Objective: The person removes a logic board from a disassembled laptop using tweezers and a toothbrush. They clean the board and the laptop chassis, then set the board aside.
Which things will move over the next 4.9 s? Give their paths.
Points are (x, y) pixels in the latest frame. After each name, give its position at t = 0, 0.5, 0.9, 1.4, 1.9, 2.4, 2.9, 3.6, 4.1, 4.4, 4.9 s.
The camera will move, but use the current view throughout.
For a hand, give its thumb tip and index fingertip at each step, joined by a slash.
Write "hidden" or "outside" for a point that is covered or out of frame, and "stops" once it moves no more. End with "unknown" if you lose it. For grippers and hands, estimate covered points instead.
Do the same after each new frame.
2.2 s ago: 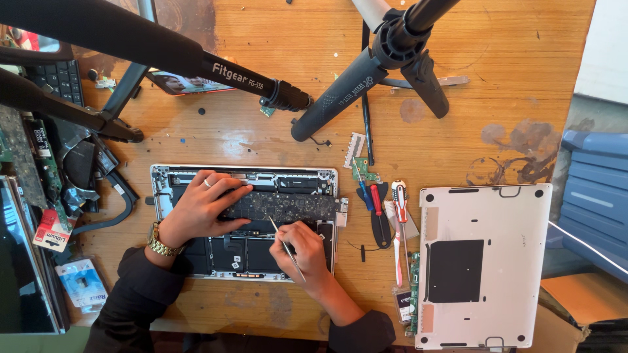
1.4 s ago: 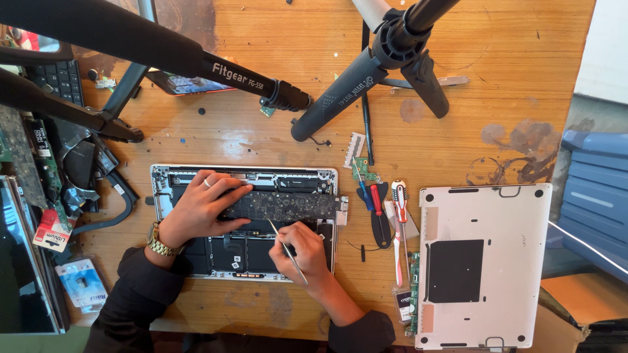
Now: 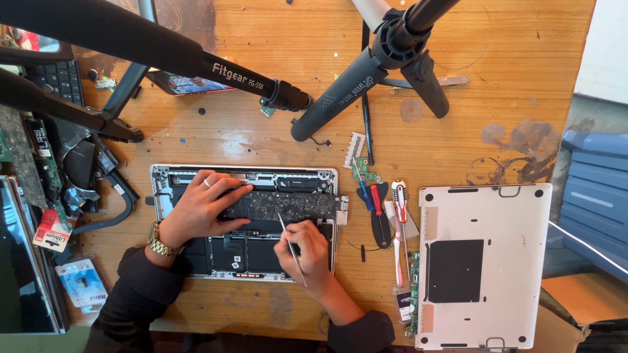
metal tweezers: (291, 249) (282, 246) (288, 246) (341, 264) (349, 266) (281, 255) (268, 251) (357, 274) (348, 267) (348, 267) hidden
pink and white toothbrush: (397, 249) (397, 249) (397, 249) (397, 249) (397, 249) (397, 249) (397, 249) (397, 249) (400, 243) (390, 251) (302, 226)
right hand: (281, 235)/(288, 239) (272, 232)/(280, 235) (277, 232)/(285, 235) (330, 244)/(341, 250) (337, 248)/(348, 255) (268, 239)/(271, 245) (255, 239)/(261, 238) (362, 268)/(353, 249) (398, 249)/(409, 247) (390, 251)/(399, 246) (304, 228)/(305, 223)

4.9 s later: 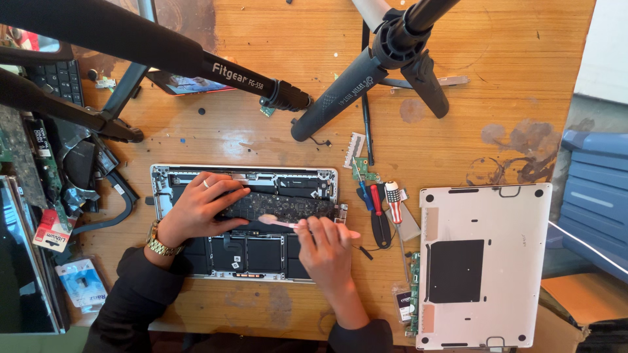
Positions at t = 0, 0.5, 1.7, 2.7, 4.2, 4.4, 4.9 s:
pink and white toothbrush: (302, 227) (309, 226) (299, 229) (312, 233) (355, 234) (355, 241) (348, 238)
left hand: (245, 223)/(248, 191) (246, 223)/(248, 191) (246, 222)/(248, 190) (247, 224)/(249, 190) (246, 221)/(241, 197) stops
right hand: (304, 228)/(305, 223) (312, 227)/(307, 222) (306, 226)/(304, 223) (311, 238)/(311, 230) (349, 223)/(348, 220) (348, 229)/(348, 227) (338, 240)/(344, 232)

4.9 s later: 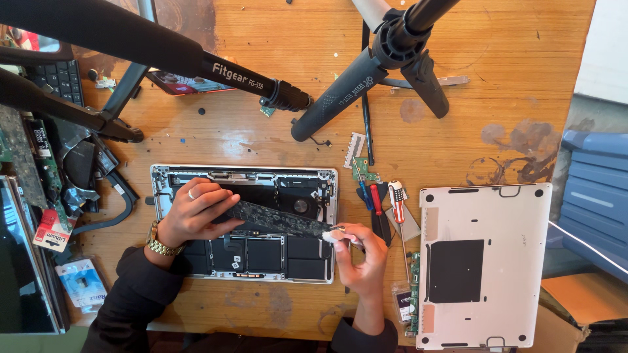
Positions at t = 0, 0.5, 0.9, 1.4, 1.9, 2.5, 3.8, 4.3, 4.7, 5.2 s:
black logic board: (271, 219) (271, 219) (271, 219) (269, 221) (261, 226) (260, 215) (258, 208) stops
pink and white toothbrush: (348, 238) (351, 241) (350, 245) (342, 252) (333, 251) (316, 242) (315, 234) (299, 236) (315, 235) (326, 245)
right hand: (338, 240)/(344, 232) (335, 240)/(345, 240) (332, 243)/(346, 247) (328, 251)/(334, 246) (319, 250)/(325, 243) (317, 240)/(330, 240) (311, 231)/(321, 234) (300, 233)/(311, 233) (310, 234)/(320, 235) (326, 239)/(312, 252)

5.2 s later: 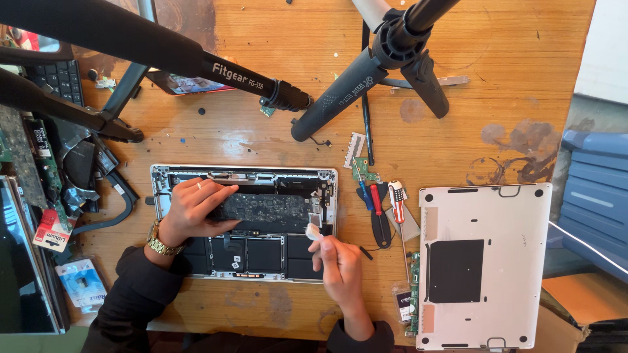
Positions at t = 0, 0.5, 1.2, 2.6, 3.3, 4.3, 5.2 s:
black logic board: (256, 207) (256, 207) (256, 206) (250, 203) (250, 202) (263, 218) (265, 216)
metal tweezers: hidden hidden hidden hidden (342, 279) (345, 268) (326, 254)
pink and white toothbrush: (326, 244) (322, 236) (314, 233) (382, 229) stops
left hand: (239, 216)/(235, 187) (239, 215)/(235, 186) (240, 215)/(236, 187) (234, 223)/(228, 187) (236, 226)/(234, 187) (253, 235)/(252, 205) (256, 229)/(256, 202)
right hand: (326, 239)/(312, 252) (323, 235)/(327, 239) (310, 231)/(320, 235) (334, 255)/(349, 248) (353, 266)/(346, 261) (327, 255)/(327, 245) (300, 236)/(307, 234)

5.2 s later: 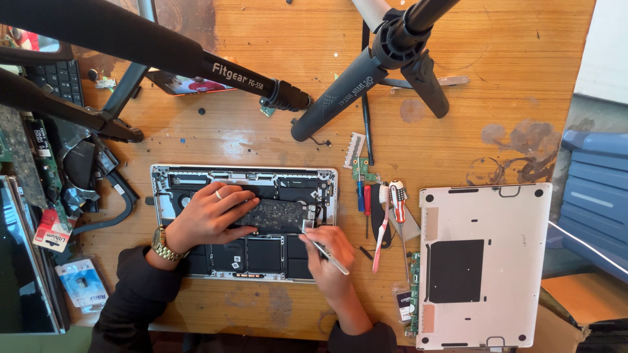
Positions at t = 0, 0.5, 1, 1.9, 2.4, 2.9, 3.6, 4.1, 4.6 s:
metal tweezers: (326, 254) (318, 243) stops

